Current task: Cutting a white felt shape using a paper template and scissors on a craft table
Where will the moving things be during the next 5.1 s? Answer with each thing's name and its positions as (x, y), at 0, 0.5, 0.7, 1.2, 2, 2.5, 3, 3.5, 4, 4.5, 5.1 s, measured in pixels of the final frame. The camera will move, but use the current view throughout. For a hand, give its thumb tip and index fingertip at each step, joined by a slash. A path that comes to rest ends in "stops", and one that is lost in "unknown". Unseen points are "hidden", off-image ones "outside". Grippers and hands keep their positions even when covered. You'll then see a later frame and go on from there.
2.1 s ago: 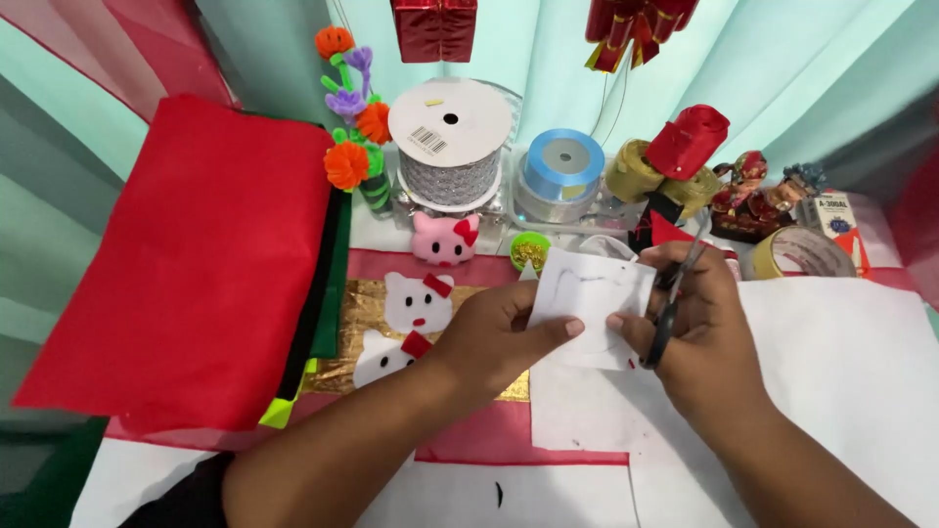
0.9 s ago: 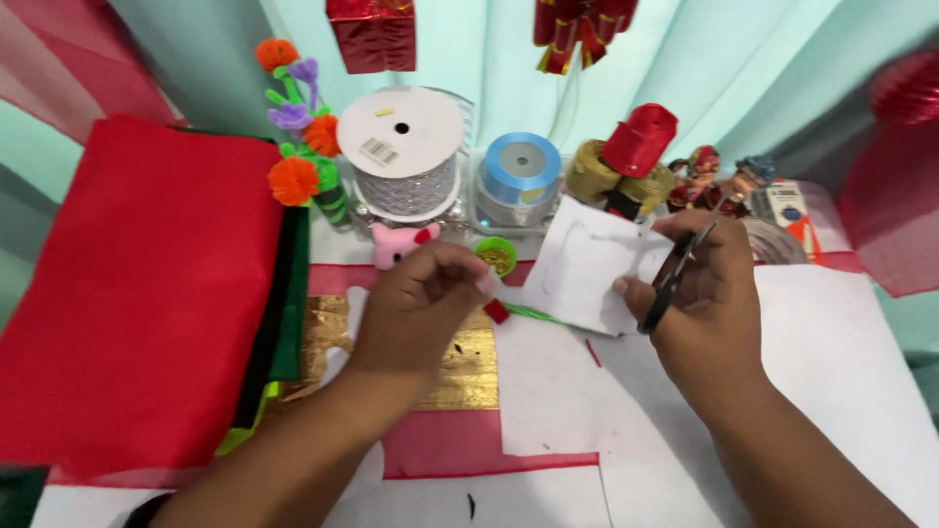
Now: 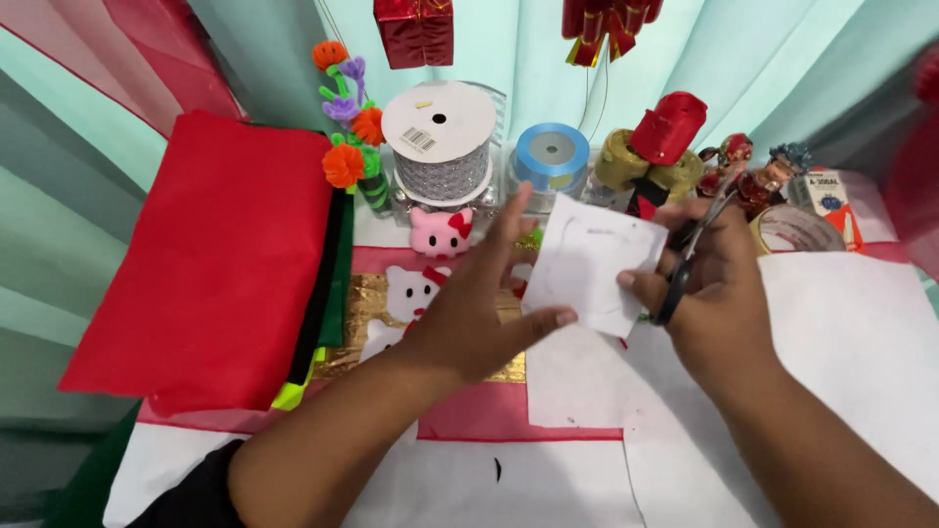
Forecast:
white felt piece with traced outline: (593, 267) (569, 282) (567, 283) (554, 277) (495, 228) (517, 250) (515, 244) (522, 246) (526, 245) (523, 241) (517, 234)
black-handled scissors: (687, 261) (634, 292) (630, 291) (662, 278) (566, 361) (575, 362) (562, 360) (574, 356) (577, 356) (579, 347) (588, 349)
left hand: (578, 317)/(524, 184) (564, 333)/(592, 304) (555, 328)/(590, 307) (544, 312)/(573, 285) (521, 264)/(525, 234) (542, 292)/(546, 248) stops
right hand: (627, 278)/(673, 222) (597, 313)/(612, 254) (595, 314)/(607, 257) (604, 298)/(640, 242) (529, 388)/(534, 343) (530, 387)/(547, 360) (524, 380)/(535, 350) (532, 378)/(546, 354) (532, 382)/(551, 359) (537, 375)/(558, 351) (541, 372)/(564, 358)

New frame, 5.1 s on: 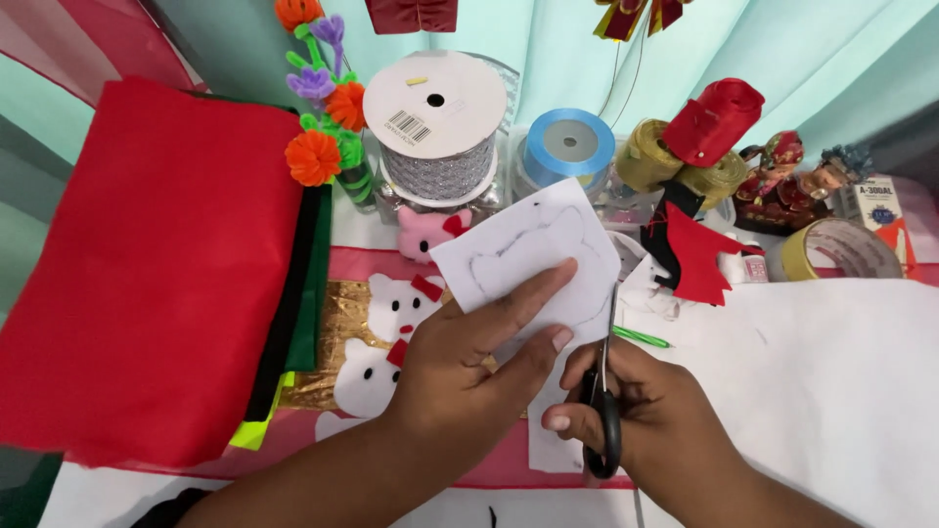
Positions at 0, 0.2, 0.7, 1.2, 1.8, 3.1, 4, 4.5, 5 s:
white felt piece with traced outline: (531, 261) (529, 265) (544, 271) (547, 272) (524, 254) (516, 251) (529, 262) (510, 250) (490, 230)
black-handled scissors: (603, 389) (594, 381) (602, 382) (608, 378) (596, 391) (600, 374) (605, 352) (610, 348) (612, 355)
left hand: (557, 336)/(564, 273) (553, 336)/(565, 274) (563, 343)/(572, 276) (561, 339)/(570, 271) (555, 322)/(551, 254) (545, 316)/(544, 247) (541, 321)/(559, 245) (499, 311)/(535, 227) (502, 289)/(510, 220)
right hand: (547, 414)/(574, 396) (547, 406)/(565, 388) (556, 418)/(567, 390) (580, 396)/(576, 383) (562, 419)/(551, 378) (550, 391)/(570, 386) (557, 361)/(565, 361) (565, 354)/(575, 316) (570, 368)/(574, 337)

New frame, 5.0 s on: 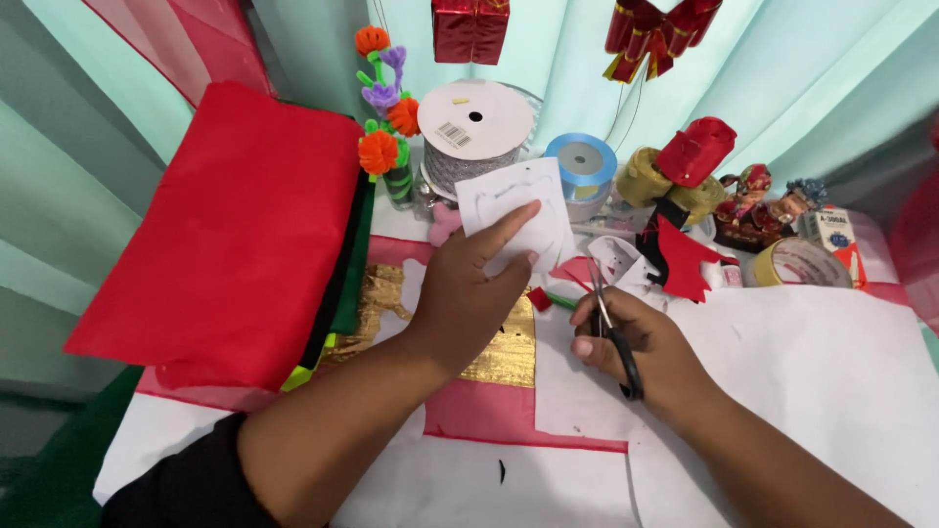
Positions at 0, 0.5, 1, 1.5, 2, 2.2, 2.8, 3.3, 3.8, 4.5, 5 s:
white felt piece with traced outline: (518, 216) (553, 251) (554, 251) (550, 248) (561, 256) stops
left hand: (526, 262)/(534, 209) (563, 294)/(570, 237) (565, 296)/(571, 240) (564, 292)/(572, 235) (567, 303)/(579, 240) (569, 302)/(582, 243) (569, 298)/(583, 237) (565, 293)/(581, 232) (568, 305)/(587, 242) (567, 303)/(587, 235) (556, 300)/(584, 226)

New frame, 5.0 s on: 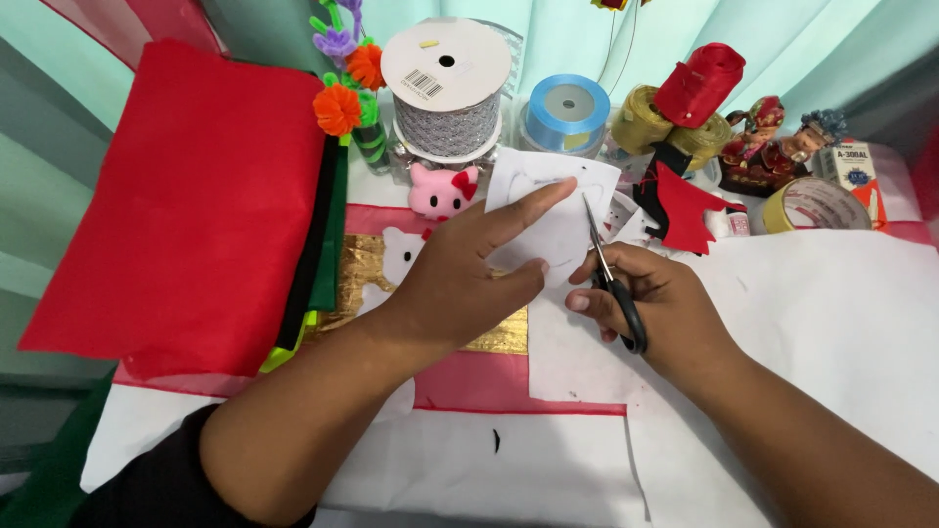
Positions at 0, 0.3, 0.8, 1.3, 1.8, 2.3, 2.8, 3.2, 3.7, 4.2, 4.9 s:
white felt piece with traced outline: (549, 214) (545, 211) (555, 230) (563, 237) (579, 245) (584, 244) (597, 250) stops
black-handled scissors: (609, 279) (606, 278) (627, 286) (629, 290) (646, 296) (647, 303) (652, 314) stops
left hand: (540, 261)/(569, 176) (532, 261)/(564, 175) (551, 265)/(568, 188) (565, 276)/(577, 201) (573, 305)/(594, 214) (571, 303)/(597, 222) (581, 323)/(607, 234) (582, 326)/(612, 237) (583, 321)/(613, 236) (582, 321)/(613, 235) (584, 321)/(608, 231)
right hand: (568, 299)/(577, 282) (566, 301)/(574, 282) (584, 291)/(592, 280) (579, 300)/(588, 275) (595, 302)/(606, 279) (597, 301)/(610, 280) (606, 295)/(607, 283) (605, 294)/(607, 285) (612, 303)/(613, 283) stops

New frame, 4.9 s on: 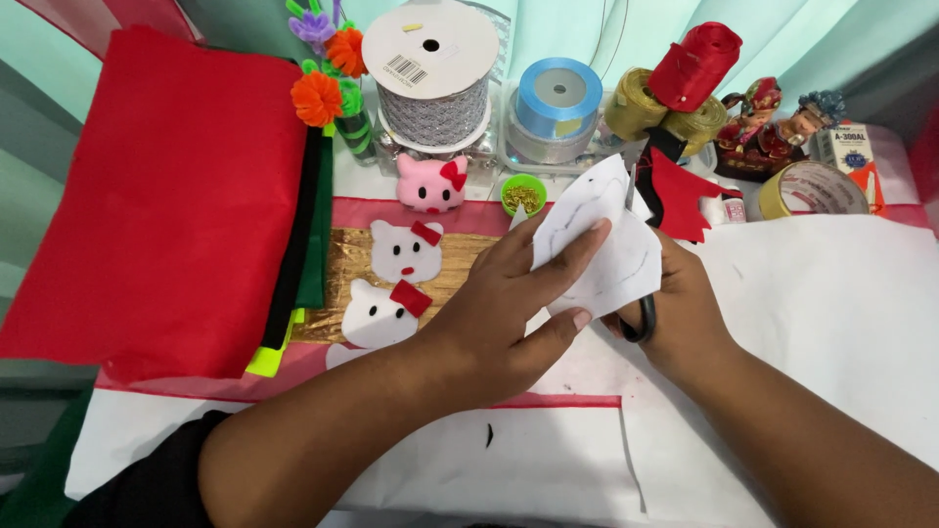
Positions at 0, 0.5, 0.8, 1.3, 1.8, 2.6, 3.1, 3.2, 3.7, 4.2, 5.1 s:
white felt piece with traced outline: (594, 239) (590, 237) (590, 236) (582, 231) (569, 230) (568, 237) (566, 234) (566, 235) (564, 233) (571, 241) (574, 242)
black-handled scissors: (641, 307) (640, 305) (640, 304) (639, 301) (640, 297) (636, 289) (634, 287) (635, 288) stops
left hand: (577, 317)/(600, 224) (577, 310)/(599, 222) (576, 309)/(598, 220) (571, 293)/(590, 214) (554, 274)/(578, 211) (554, 278)/(580, 215) (550, 276)/(579, 214) (550, 275)/(581, 214) (551, 272)/(578, 214) (556, 283)/(585, 221) (556, 285)/(586, 222)
right hand: (611, 299)/(605, 270) (614, 304)/(610, 274) (614, 302)/(607, 274) (596, 300)/(590, 257) (584, 277)/(580, 262) (582, 297)/(581, 249) (582, 291)/(578, 244) (584, 291)/(579, 245) (579, 284)/(576, 249) (592, 281)/(590, 252) (589, 296)/(589, 251)

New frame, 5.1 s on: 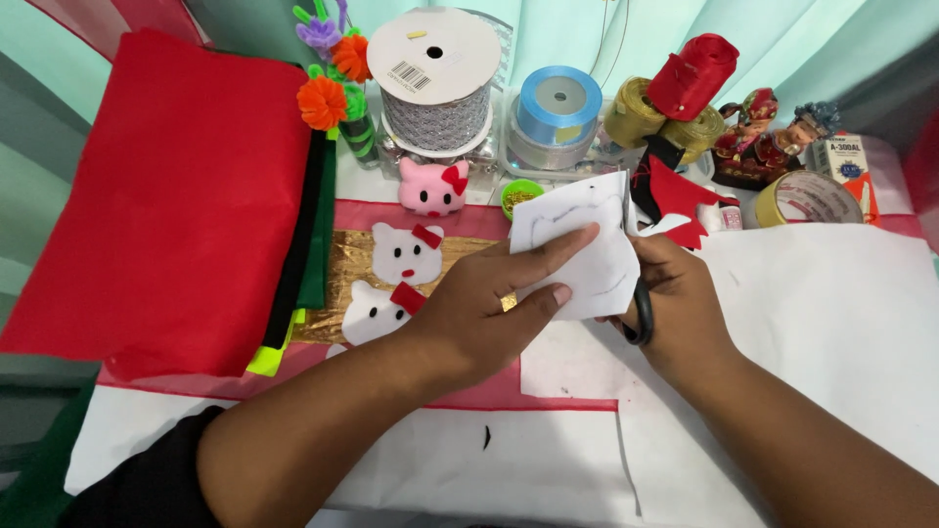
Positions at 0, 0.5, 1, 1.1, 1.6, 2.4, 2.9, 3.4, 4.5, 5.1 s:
white felt piece with traced outline: (575, 246) (569, 244) (560, 241) (559, 241) (551, 236) (539, 225) (542, 234) (565, 272) (563, 259) (558, 271)
black-handled scissors: (641, 292) (635, 280) (626, 268) (625, 268) (619, 267) (618, 269) (628, 266) (632, 263) (617, 275) (634, 267)
left hand: (557, 289)/(587, 227) (555, 281)/(584, 224) (548, 271)/(575, 217) (546, 268)/(574, 218) (538, 257)/(571, 215) (514, 235)/(559, 210) (506, 248)/(560, 228) (535, 295)/(573, 293) (578, 286)/(573, 218) (563, 285)/(571, 257)
right hand: (589, 300)/(589, 256) (584, 286)/(582, 253) (588, 279)/(582, 253) (589, 279)/(581, 254) (594, 285)/(574, 270) (576, 281)/(581, 272) (578, 271)/(583, 260) (586, 278)/(600, 248) (560, 295)/(572, 280) (579, 288)/(589, 265)

